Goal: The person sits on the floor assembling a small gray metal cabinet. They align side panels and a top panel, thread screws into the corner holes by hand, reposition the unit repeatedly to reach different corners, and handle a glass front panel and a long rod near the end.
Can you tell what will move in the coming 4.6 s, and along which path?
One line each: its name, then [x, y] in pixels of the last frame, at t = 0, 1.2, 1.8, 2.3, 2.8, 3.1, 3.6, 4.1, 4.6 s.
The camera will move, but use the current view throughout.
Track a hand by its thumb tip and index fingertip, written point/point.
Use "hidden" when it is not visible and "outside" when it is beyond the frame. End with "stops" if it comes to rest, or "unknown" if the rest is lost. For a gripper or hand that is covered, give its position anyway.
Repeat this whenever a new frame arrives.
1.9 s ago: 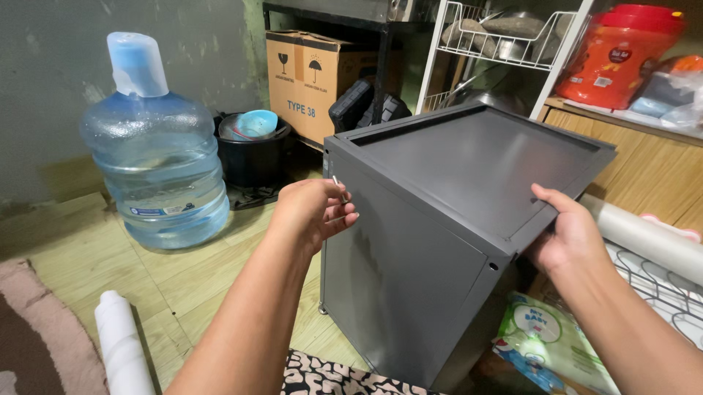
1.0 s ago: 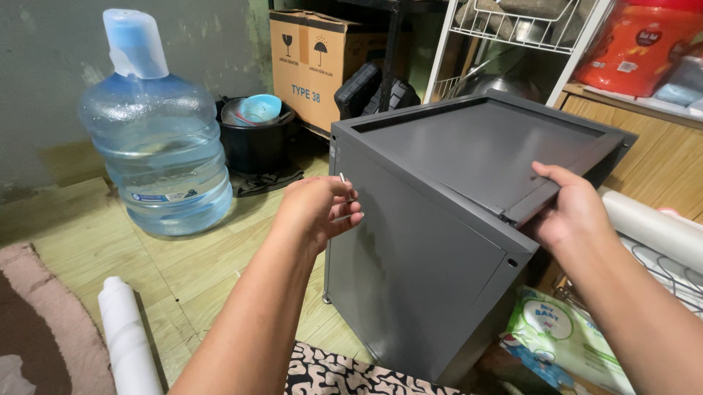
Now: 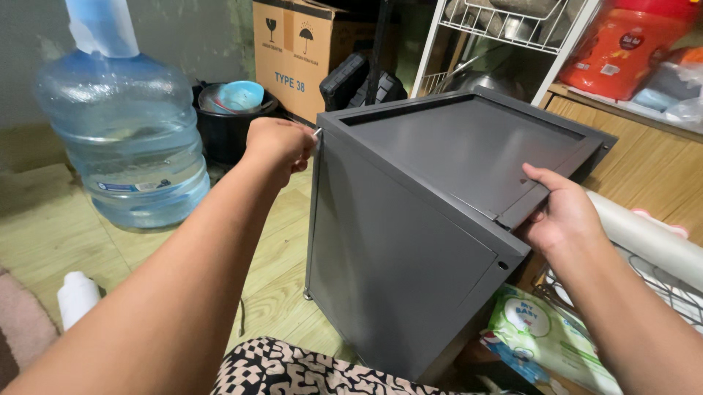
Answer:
left hand: [311, 142]/[314, 139] [303, 128]/[304, 127] [298, 132]/[299, 132] [305, 128]/[304, 126] [306, 131]/[305, 126] [304, 129]/[304, 124] [313, 128]/[313, 129] [316, 131]/[323, 123] [311, 130]/[321, 117]
right hand: [528, 168]/[524, 169] [535, 172]/[531, 169] [530, 182]/[527, 178] [532, 188]/[527, 180] [531, 193]/[527, 187] [529, 193]/[526, 188] [529, 195]/[524, 187] [529, 192]/[522, 186] [532, 188]/[526, 187]

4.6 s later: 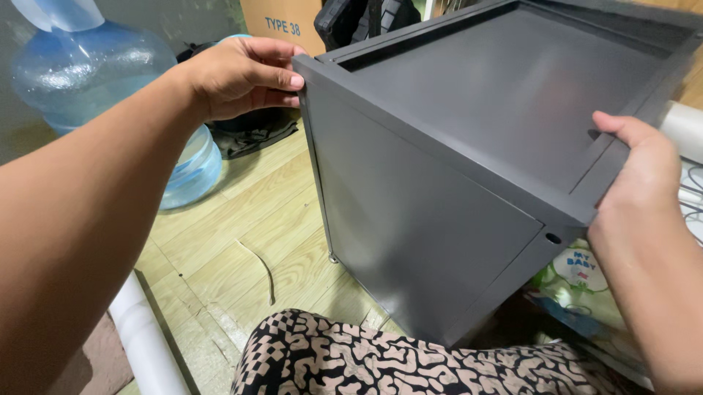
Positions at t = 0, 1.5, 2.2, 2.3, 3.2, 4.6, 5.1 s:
left hand: [296, 77]/[308, 57] [304, 73]/[318, 61] [301, 69]/[321, 62] [298, 66]/[316, 60] [300, 65]/[318, 77] [293, 75]/[289, 77] [297, 72]/[295, 83]
right hand: [607, 116]/[595, 115] [618, 120]/[602, 116] [620, 112]/[630, 102] [621, 112]/[624, 100] [619, 108]/[609, 97] [613, 107]/[604, 97] [610, 109]/[601, 100]

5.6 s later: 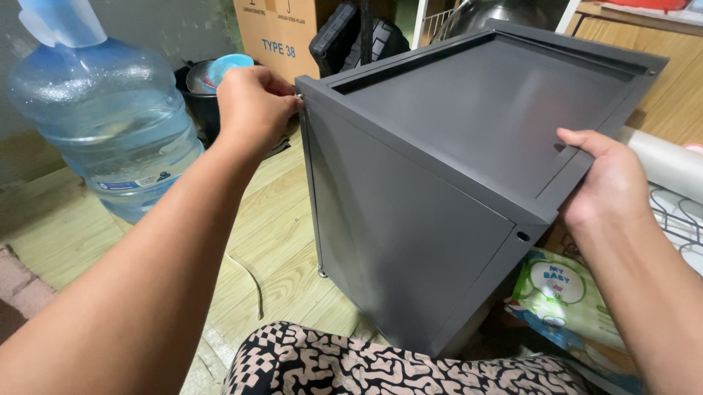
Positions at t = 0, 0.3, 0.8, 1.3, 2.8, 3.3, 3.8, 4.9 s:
left hand: [296, 100]/[287, 94] [294, 94]/[296, 103] [294, 95]/[292, 106] [302, 103]/[292, 103] [297, 96]/[297, 107] [294, 96]/[294, 110] [296, 97]/[293, 106] [292, 103]/[287, 101]

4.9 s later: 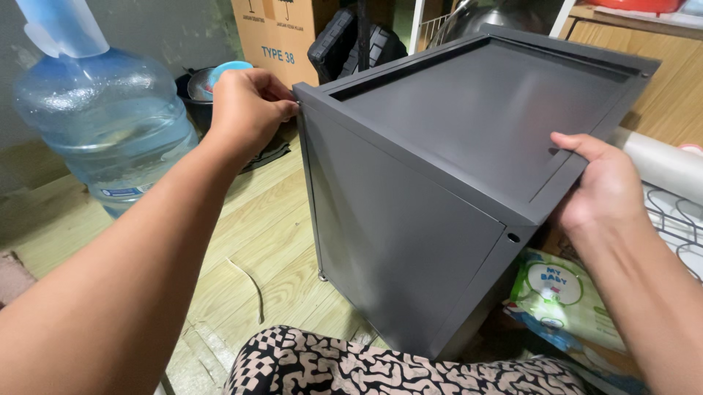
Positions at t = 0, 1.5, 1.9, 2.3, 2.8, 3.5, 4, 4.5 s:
gray metal cabinet body: [420, 215] [422, 225] [424, 227] [429, 225] [428, 227] [426, 226] [421, 229] [420, 228]
gray metal top panel: [485, 111] [486, 127] [486, 130] [487, 127] [489, 124] [489, 126] [470, 92] [470, 92]
left hand: [291, 108]/[286, 106] [307, 104]/[304, 91] [425, 132]/[404, 138] [425, 125]/[406, 151] [419, 123]/[403, 149] [418, 122]/[396, 153] [415, 127]/[400, 149] [455, 90]/[447, 80]
right hand: [559, 136]/[551, 129] [530, 181]/[517, 181] [502, 200]/[509, 205] [487, 203]/[479, 205] [480, 206]/[467, 209] [483, 197]/[458, 204] [566, 221]/[559, 217] [495, 84]/[478, 58]

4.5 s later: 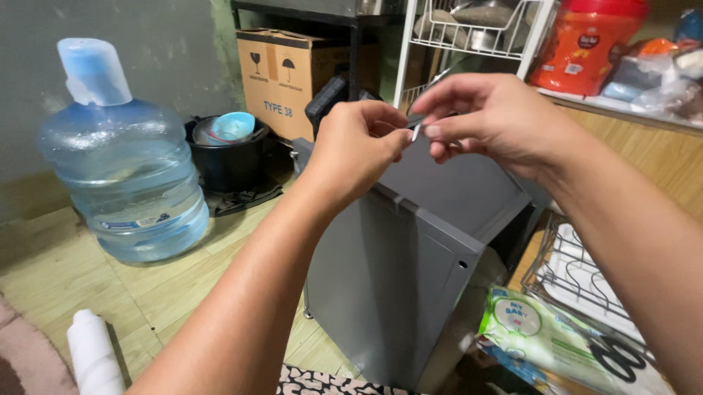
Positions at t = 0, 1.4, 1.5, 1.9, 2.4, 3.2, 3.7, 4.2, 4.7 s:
gray metal top panel: [450, 189] [450, 189] [450, 189] [437, 167] [440, 167] [446, 157] stops
silver hex key: [415, 133] [283, 165] [284, 165] [289, 167] [290, 160] [297, 160] [296, 163] stops
left hand: [407, 134]/[403, 128] [274, 150]/[280, 148] [276, 153]/[282, 150] [281, 150]/[284, 150] [284, 149]/[286, 149] [287, 143]/[292, 142] [284, 151]/[289, 147] [287, 154]/[290, 154] [291, 147]/[292, 149]
right hand: [435, 132]/[424, 114] [382, 172]/[379, 179] [395, 176]/[392, 181] [473, 233]/[468, 241] [468, 235]/[457, 236] [504, 184]/[498, 188] [504, 188]/[496, 192] [504, 184]/[496, 187] [507, 181]/[500, 183]

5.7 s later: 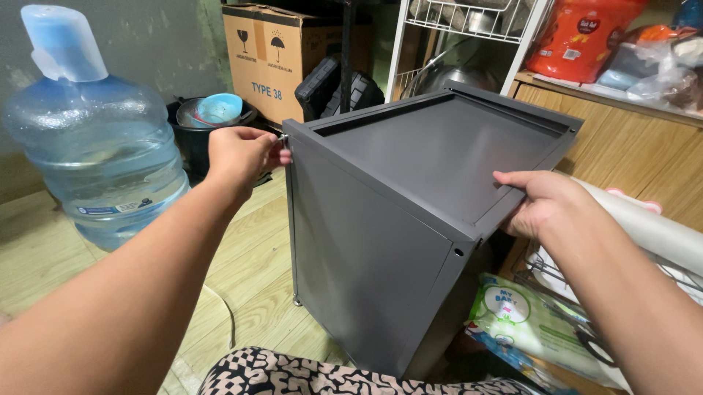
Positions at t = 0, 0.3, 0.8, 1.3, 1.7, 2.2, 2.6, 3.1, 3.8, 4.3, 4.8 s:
silver hex key: [279, 140] [277, 139] [266, 114] [278, 138] [279, 139] [277, 141] [280, 141] [271, 113] [277, 140] [277, 138] [267, 114]
left hand: [273, 133]/[277, 138] [273, 137]/[277, 139] [277, 132]/[267, 136] [276, 126]/[281, 134] [275, 145]/[274, 139] [273, 136]/[275, 138] [275, 132]/[279, 146] [278, 130]/[276, 130] [280, 147]/[274, 148] [269, 133]/[255, 126] [276, 130]/[268, 126]

